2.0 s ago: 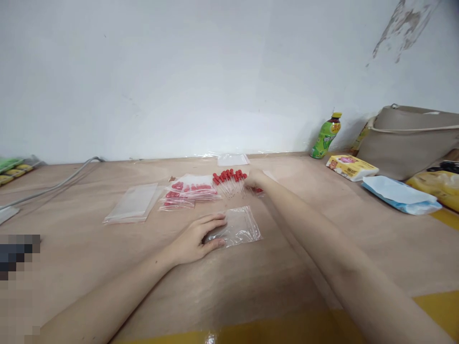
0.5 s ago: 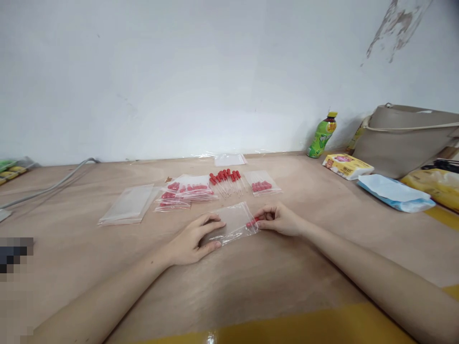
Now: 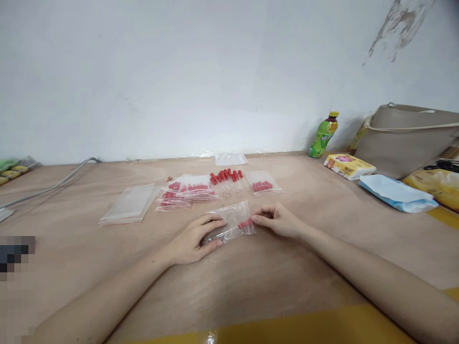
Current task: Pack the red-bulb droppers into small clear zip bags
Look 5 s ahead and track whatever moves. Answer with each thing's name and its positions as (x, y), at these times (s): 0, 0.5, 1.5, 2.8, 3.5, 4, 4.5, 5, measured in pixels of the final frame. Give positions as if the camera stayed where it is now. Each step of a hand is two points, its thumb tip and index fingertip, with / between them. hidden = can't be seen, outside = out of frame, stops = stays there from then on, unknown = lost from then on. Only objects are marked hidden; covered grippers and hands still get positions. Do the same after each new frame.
red-bulb dropper: hidden hidden hidden (264, 203) (250, 222) (241, 223) (237, 226) (235, 231)
right hand: (250, 223)/(251, 223) (251, 218)/(256, 219) (258, 191)/(258, 194) (262, 203)/(273, 190) (258, 223)/(259, 217) (252, 223)/(254, 217) (251, 225)/(253, 219) (251, 226)/(253, 224)

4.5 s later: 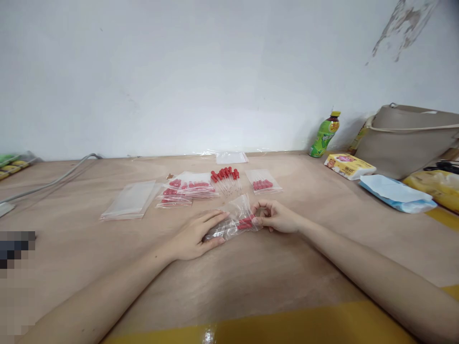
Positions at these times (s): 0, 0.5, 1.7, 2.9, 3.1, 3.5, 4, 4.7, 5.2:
red-bulb dropper: hidden hidden (250, 179) (242, 219) (238, 220) (233, 223) stops
red-bulb dropper: hidden hidden hidden (245, 185) (245, 185) (245, 185) (256, 189) (271, 193) (248, 208)
right hand: (251, 222)/(253, 217) (250, 224)/(252, 222) (251, 181)/(252, 165) (255, 216)/(256, 213) (250, 216)/(252, 215) (258, 201)/(255, 199) (237, 186)/(237, 182) (274, 187)/(281, 179) (257, 204)/(262, 201)

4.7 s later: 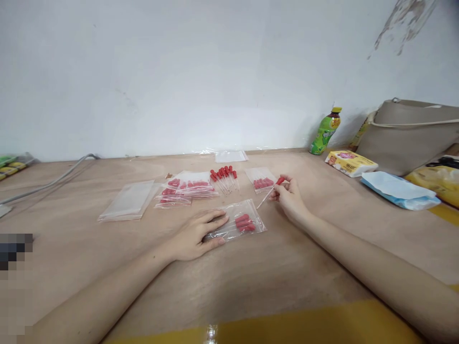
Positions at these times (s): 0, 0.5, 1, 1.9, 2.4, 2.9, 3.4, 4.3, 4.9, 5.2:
red-bulb dropper: (271, 192) (248, 207) (241, 215) (231, 219) stops
red-bulb dropper: hidden hidden hidden hidden (271, 182) (260, 199) (247, 208) (237, 211) (230, 215) (229, 216)
right hand: (275, 186)/(282, 177) (257, 203)/(262, 199) (254, 210)/(257, 207) (237, 187)/(239, 175) (265, 186)/(277, 164) (264, 191)/(269, 188) (254, 208)/(258, 204) (244, 209)/(250, 207) (248, 209)/(239, 210) (250, 202)/(250, 206)

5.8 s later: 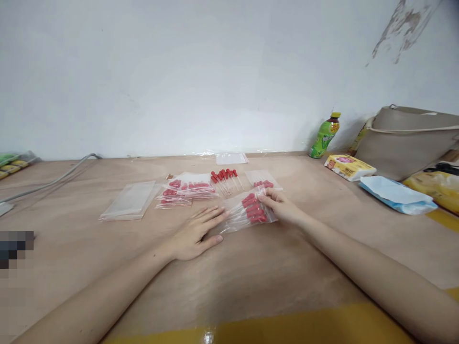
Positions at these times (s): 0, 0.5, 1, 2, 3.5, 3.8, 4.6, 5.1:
small clear zip bag: (247, 210) (263, 176) (257, 181) stops
small clear zip bag: (130, 200) (130, 200) (130, 200) (139, 195) (218, 235) (221, 226) (223, 225) (224, 222)
right hand: (258, 195)/(259, 198) (269, 171)/(271, 173) (265, 184)/(273, 186) (251, 198)/(247, 186) (235, 222)/(240, 217) (236, 221)/(242, 213) (239, 230)/(240, 221) (250, 253)/(232, 230)

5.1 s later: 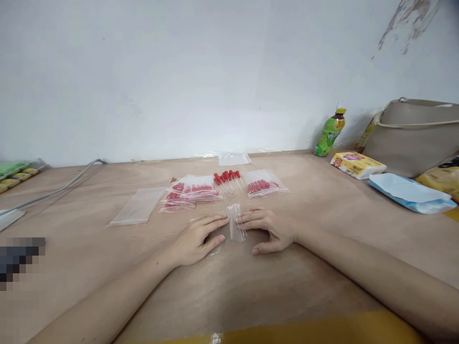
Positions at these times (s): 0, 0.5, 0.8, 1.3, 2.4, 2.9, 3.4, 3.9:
small clear zip bag: (228, 226) (229, 226) (228, 229) (233, 225) (236, 225) (236, 224) stops
red-bulb dropper: hidden hidden hidden hidden (247, 172) (266, 198) (251, 213) (244, 219)
right hand: (256, 256)/(237, 233) (257, 257)/(235, 233) (258, 258)/(238, 237) (252, 207)/(249, 207) (247, 180)/(251, 163) (260, 196)/(272, 182) (262, 211)/(259, 208) (257, 218)/(254, 217)

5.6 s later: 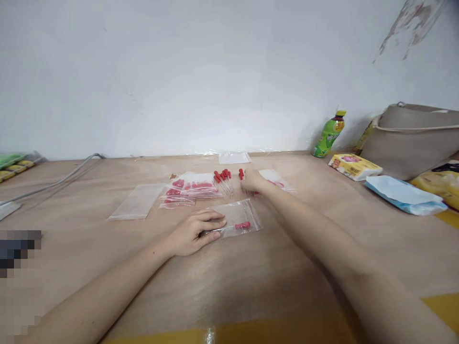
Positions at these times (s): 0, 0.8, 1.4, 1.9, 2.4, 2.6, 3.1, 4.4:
red-bulb dropper: (242, 180) (252, 211) (239, 218) (233, 223) stops
red-bulb dropper: hidden (246, 181) (246, 181) (246, 181) (249, 179) (250, 178) (264, 198) (232, 219)
right hand: (244, 181)/(244, 173) (261, 201)/(262, 199) (248, 218)/(252, 215) (254, 201)/(253, 203) (238, 184)/(239, 175) (248, 178)/(251, 161) (264, 195)/(271, 185) (253, 199)/(253, 199)

